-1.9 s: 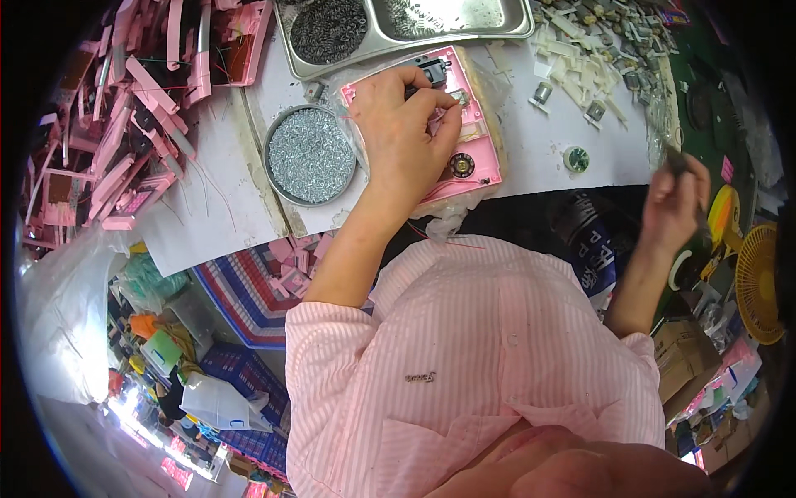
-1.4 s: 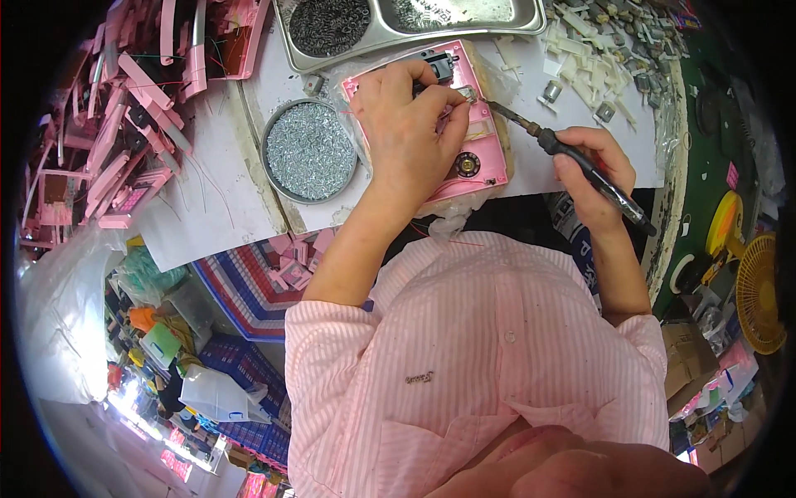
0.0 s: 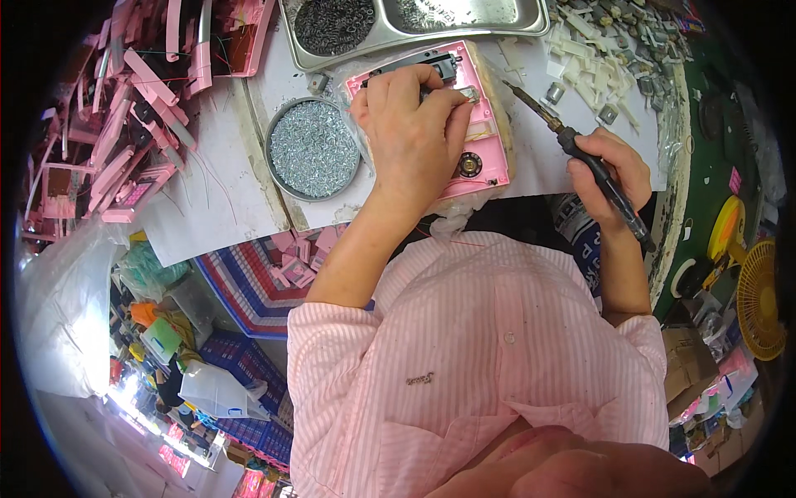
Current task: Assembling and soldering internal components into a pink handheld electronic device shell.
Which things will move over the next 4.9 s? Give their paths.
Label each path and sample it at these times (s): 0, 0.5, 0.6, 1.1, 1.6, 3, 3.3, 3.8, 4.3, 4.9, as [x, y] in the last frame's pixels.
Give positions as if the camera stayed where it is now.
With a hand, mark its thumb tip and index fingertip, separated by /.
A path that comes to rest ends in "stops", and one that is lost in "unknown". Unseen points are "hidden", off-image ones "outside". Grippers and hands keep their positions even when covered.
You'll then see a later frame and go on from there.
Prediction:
black soldering iron: [592, 163] [584, 163] [580, 161] [568, 159] [567, 159] [606, 148] [544, 109] [481, 76] [486, 75] [553, 73]
right hand: [568, 160]/[580, 136] [556, 156]/[565, 132] [551, 155]/[561, 131] [541, 154]/[547, 130] [538, 156]/[544, 133] [578, 141]/[587, 116] [511, 124]/[510, 69] [442, 95]/[424, 32] [444, 99]/[437, 31] [503, 87]/[520, 26]

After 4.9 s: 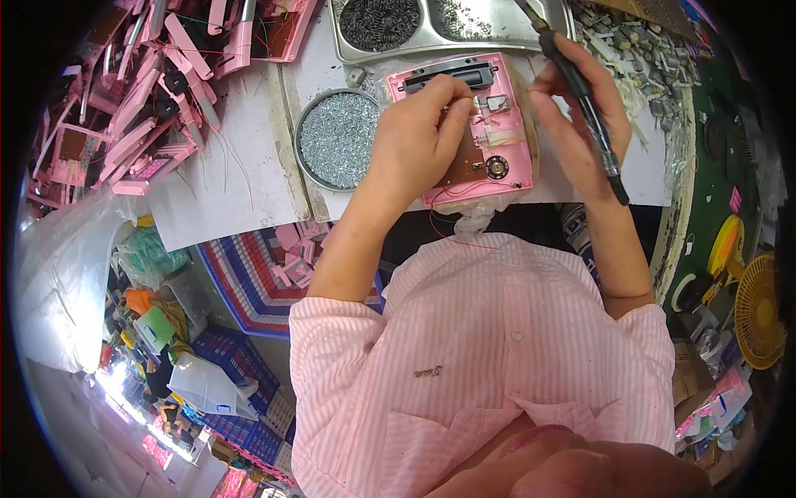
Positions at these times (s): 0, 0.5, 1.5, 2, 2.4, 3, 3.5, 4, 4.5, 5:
black soldering iron: [580, 90] [577, 149] [492, 96] [496, 96] [578, 98] [561, 155] [559, 153] [559, 156] [556, 148] [554, 145]
left hand: [459, 99]/[461, 95] [451, 108]/[446, 104] [451, 117]/[449, 112] [454, 120]/[450, 115] [456, 109]/[450, 105] [455, 107]/[449, 105] stops
right hand: [533, 98]/[554, 45] [549, 149]/[549, 116] [470, 89]/[430, 47] [470, 86]/[430, 54] [536, 98]/[531, 58] [530, 152]/[528, 122] [528, 151]/[526, 121] [532, 149]/[527, 124] [530, 143]/[522, 120] [526, 142]/[521, 116]

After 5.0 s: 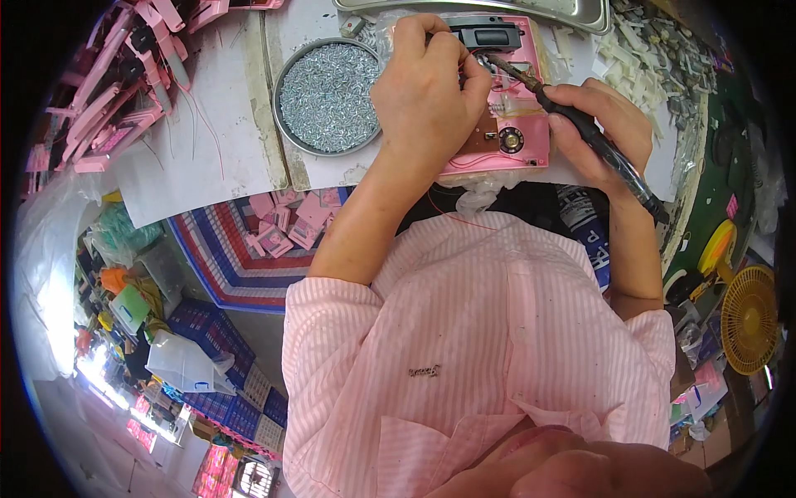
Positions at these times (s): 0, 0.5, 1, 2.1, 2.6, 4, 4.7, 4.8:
black soldering iron: [583, 126] [587, 128] [615, 144] [657, 162] [626, 146] [615, 198] [621, 194] [622, 194]
left hand: [471, 62]/[459, 60] [469, 61]/[458, 60] [468, 62]/[457, 59] [517, 122]/[516, 110] [510, 131]/[510, 119] [499, 129]/[501, 118] stops
right hand: [550, 116]/[551, 88] [555, 120]/[558, 89] [585, 134]/[591, 106] [634, 151]/[646, 124] [583, 138]/[601, 95] [593, 189]/[593, 172] [596, 187]/[596, 168] [598, 187]/[598, 168]

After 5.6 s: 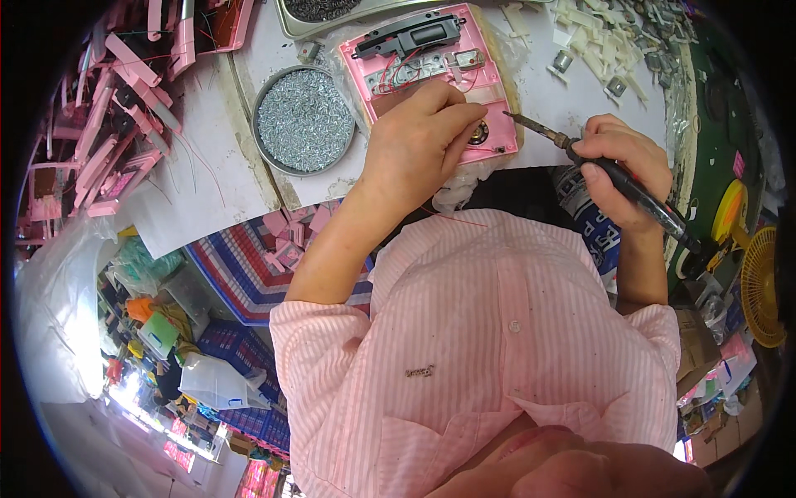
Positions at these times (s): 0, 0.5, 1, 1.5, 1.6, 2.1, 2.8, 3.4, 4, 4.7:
black soldering iron: [609, 171] [607, 171] [589, 173] [587, 172] [587, 173] [723, 193] hidden hidden hidden hidden
left hand: [475, 124]/[484, 112] [471, 124]/[476, 115] [464, 131]/[474, 121] [468, 135]/[478, 125] [469, 136]/[476, 128] [458, 136]/[471, 125] [448, 135]/[461, 111] [453, 83]/[477, 53] [443, 76]/[465, 59] [416, 92]/[440, 75]
right hand: [585, 166]/[580, 142] [579, 168]/[576, 147] [564, 170]/[560, 155] [561, 169]/[556, 153] [560, 168]/[555, 151] [720, 176]/[724, 159] [748, 156]/[741, 140] [486, 151]/[486, 112] [487, 58]/[495, 48] [490, 55]/[506, 59]

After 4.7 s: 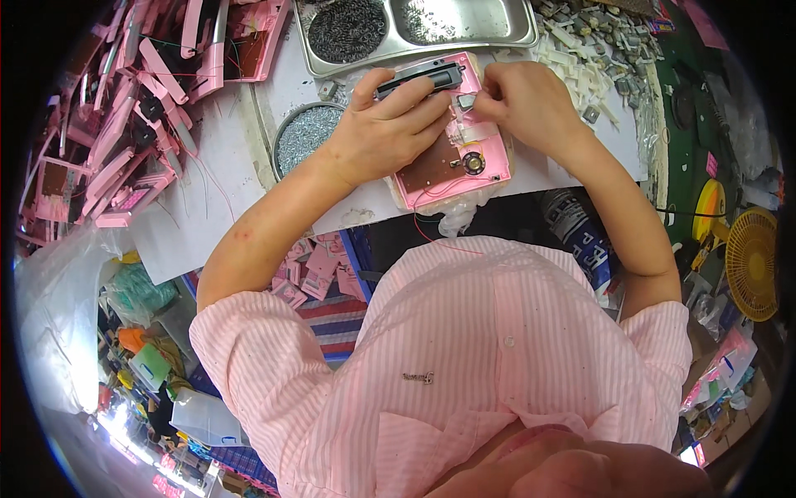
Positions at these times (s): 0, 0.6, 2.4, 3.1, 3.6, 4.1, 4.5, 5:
gray electric screwdriver: hidden hidden hidden hidden hidden hidden [646, 108] [669, 192]
left hand: [423, 130]/[443, 115] [424, 162]/[443, 116] [468, 180]/[472, 88] [421, 161]/[367, 110] [400, 183]/[381, 152] [322, 141]/[317, 142] [439, 174]/[437, 167] [491, 190]/[487, 180]

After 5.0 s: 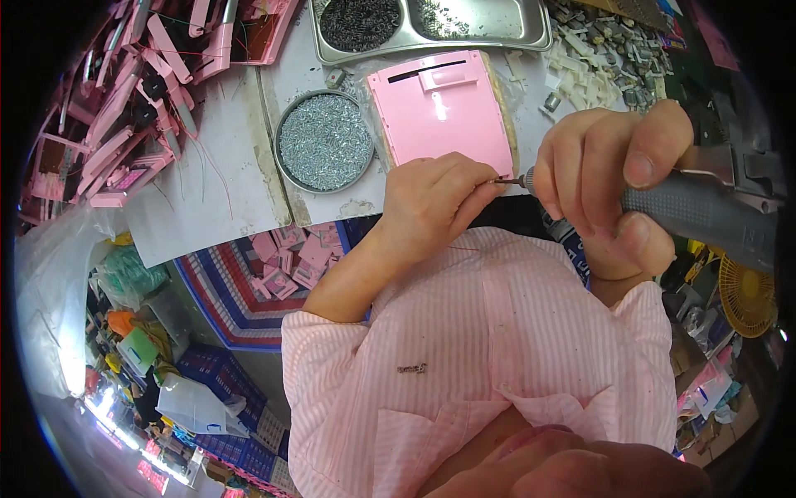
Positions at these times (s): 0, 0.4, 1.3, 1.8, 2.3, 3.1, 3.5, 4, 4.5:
gray electric screwdriver: [678, 205] [669, 199] [626, 236] [664, 194] [619, 100] [680, 130] [657, 55] [585, 2] [587, 1]
left hand: [493, 190]/[490, 179] [497, 194]/[489, 184] [492, 178]/[480, 176] [499, 168]/[500, 156] [343, 145]/[337, 143] [483, 149]/[482, 138] [426, 130]/[401, 152] [404, 137]/[395, 144] [424, 126]/[418, 118]
right hand: [627, 255]/[643, 167] [600, 235]/[595, 149] [523, 204]/[538, 194] [594, 197]/[602, 151] [524, 105]/[538, 86] [657, 176]/[650, 98] [589, 46]/[574, 0] [506, 17]/[501, 1] [507, 16]/outside

